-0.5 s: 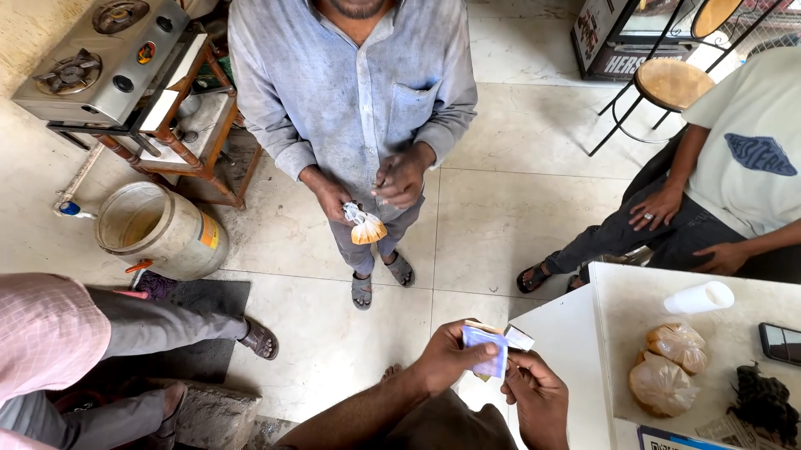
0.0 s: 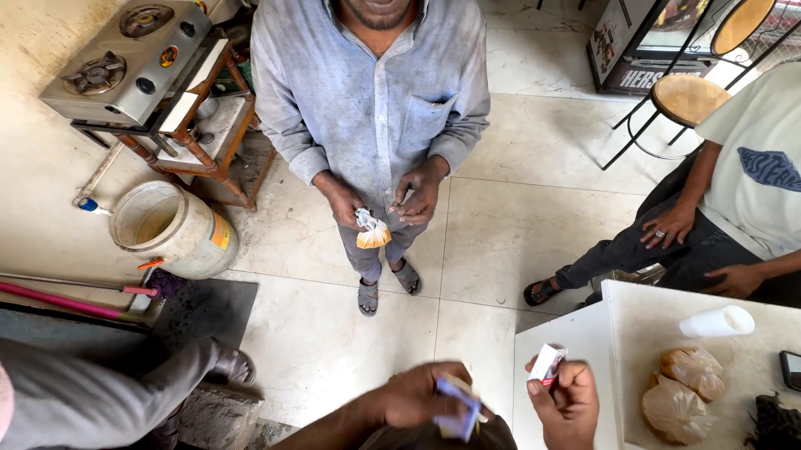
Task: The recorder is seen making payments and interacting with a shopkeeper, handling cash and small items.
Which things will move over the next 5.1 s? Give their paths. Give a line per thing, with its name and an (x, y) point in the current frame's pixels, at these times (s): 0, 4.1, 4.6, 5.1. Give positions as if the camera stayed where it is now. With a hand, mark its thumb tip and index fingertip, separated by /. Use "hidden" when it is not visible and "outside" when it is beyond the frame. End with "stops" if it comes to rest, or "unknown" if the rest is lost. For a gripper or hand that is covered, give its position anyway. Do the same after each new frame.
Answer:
small cigarette pack: (547, 366) (504, 343) (549, 379) (547, 410)
right hand: (532, 379)/(560, 384) (482, 329)/(486, 316) (535, 378)/(533, 351) (525, 406)/(526, 388)

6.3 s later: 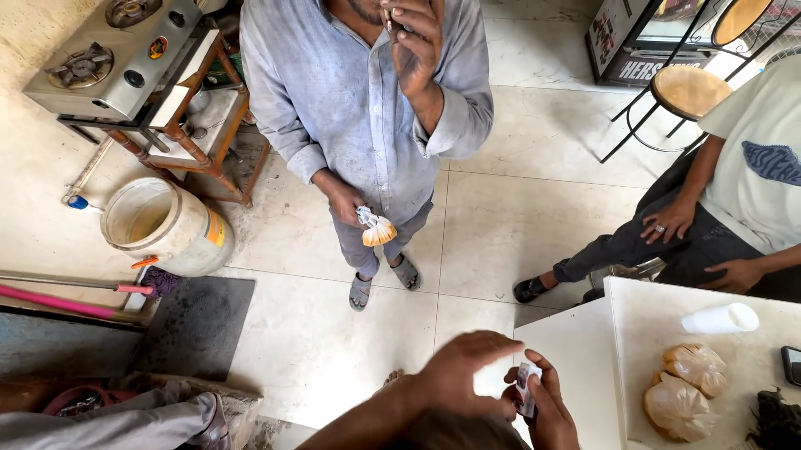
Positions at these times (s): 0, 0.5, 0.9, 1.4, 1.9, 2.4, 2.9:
small cigarette pack: (527, 389) (484, 335) (485, 353) (496, 359) (503, 371) (510, 368) (491, 384)
left hand: (509, 397)/(517, 347) (496, 369)/(480, 310) (496, 385)/(482, 323) (503, 392)/(491, 328) (486, 397)/(490, 333) outside (401, 364)/(397, 371)
right hand: (535, 376)/(525, 355) (543, 360)/(610, 317) (533, 351)/(562, 312) (518, 364)/(522, 339) (499, 365)/(499, 343) (514, 357)/(505, 342) (494, 369)/(485, 357)

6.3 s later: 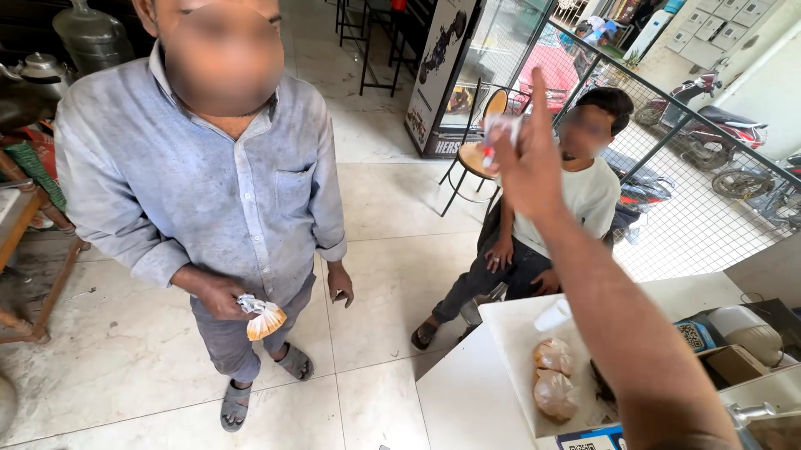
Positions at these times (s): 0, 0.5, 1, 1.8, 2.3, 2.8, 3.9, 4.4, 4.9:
small cigarette pack: (498, 140) (580, 62) outside outside (403, 445) (374, 427) (428, 440) (413, 443) (388, 423)
right hand: (493, 135)/(540, 76) (571, 89)/(604, 42) outside outside outside/(393, 417) (370, 431)/(357, 415) (425, 440)/(424, 416) (422, 422)/(418, 410) (444, 392)/(432, 379)

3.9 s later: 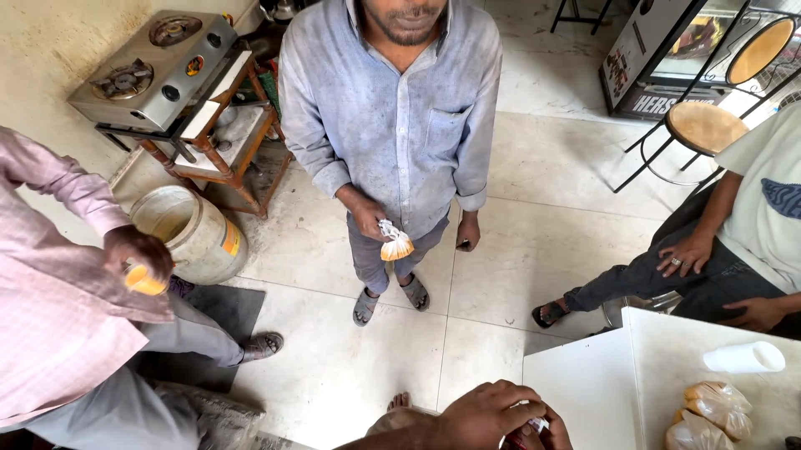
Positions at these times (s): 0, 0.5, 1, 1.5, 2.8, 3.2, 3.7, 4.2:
small cigarette pack: (531, 425) (513, 419) (494, 393) (486, 388) (503, 414) (513, 430) outside (593, 445)
left hand: (522, 449)/(543, 409) (510, 422)/(523, 397) (505, 427)/(498, 373) (497, 414)/(489, 366) (498, 396)/(501, 391) (494, 385)/(505, 377) (522, 367)/(530, 368) (631, 371)/(665, 329)
right hand: (526, 420)/(532, 398) (529, 402)/(527, 388) (565, 388)/(554, 368) (543, 373)/(526, 368) (503, 405)/(500, 397) (515, 422)/(510, 416) (566, 445)/(559, 434) outside/(595, 429)

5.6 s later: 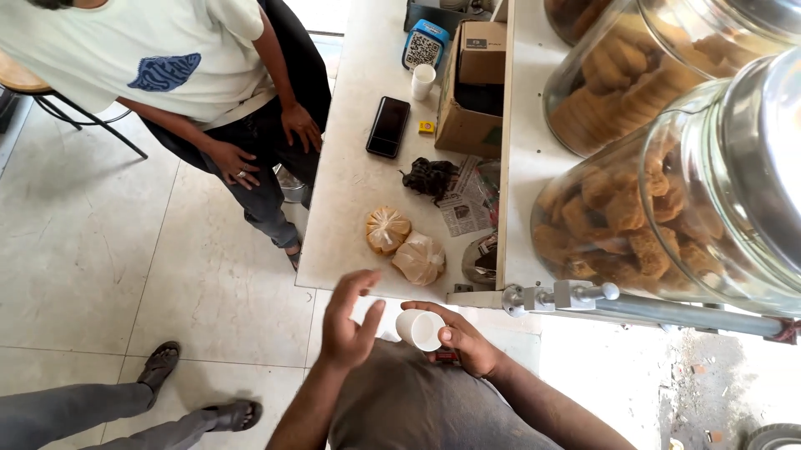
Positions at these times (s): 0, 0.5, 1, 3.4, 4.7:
small cigarette pack: (444, 355) (457, 344) (490, 370) hidden outside
stack of white disposable cups: (419, 329) (431, 346) (483, 336) outside outside
tied plastic pouch of tea: (387, 229) (417, 230) (429, 228) hidden hidden
larger tied plastic pouch of tea: (419, 259) (419, 259) (461, 253) hidden outside
left hand: (384, 306)/(379, 272) (412, 227)/(415, 211) (461, 260)/(461, 239) outside outside
right hand: (446, 330)/(407, 307) (458, 356)/(420, 314) (512, 351)/(471, 310) outside outside

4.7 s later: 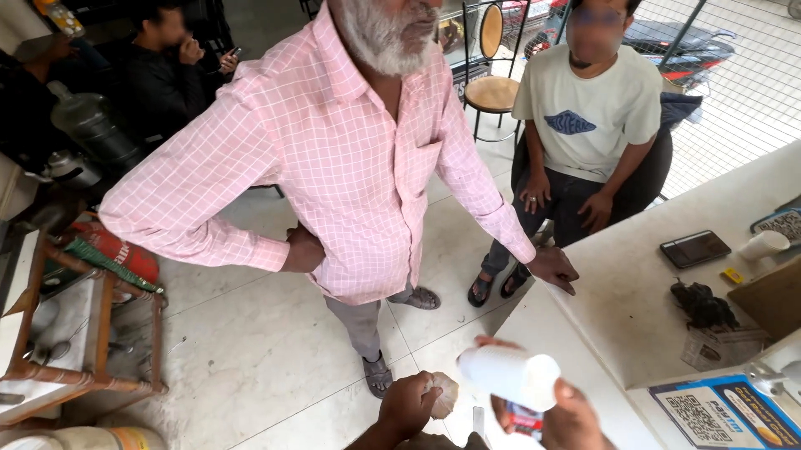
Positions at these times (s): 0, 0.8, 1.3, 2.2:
small cigarette pack: (519, 419) (533, 447) (490, 429) hidden
stack of white disposable cups: (509, 378) (524, 403) (465, 436) outside
larger tied plastic pouch of tea: (438, 394) (445, 394) (438, 387) (490, 401)
left hand: (438, 390)/(432, 383) (444, 388)/(437, 380) (440, 380)/(433, 378) (493, 397)/(483, 390)
right hand: (545, 393)/(471, 365) (554, 408)/(514, 393) (477, 432)/(457, 405) outside/(519, 447)

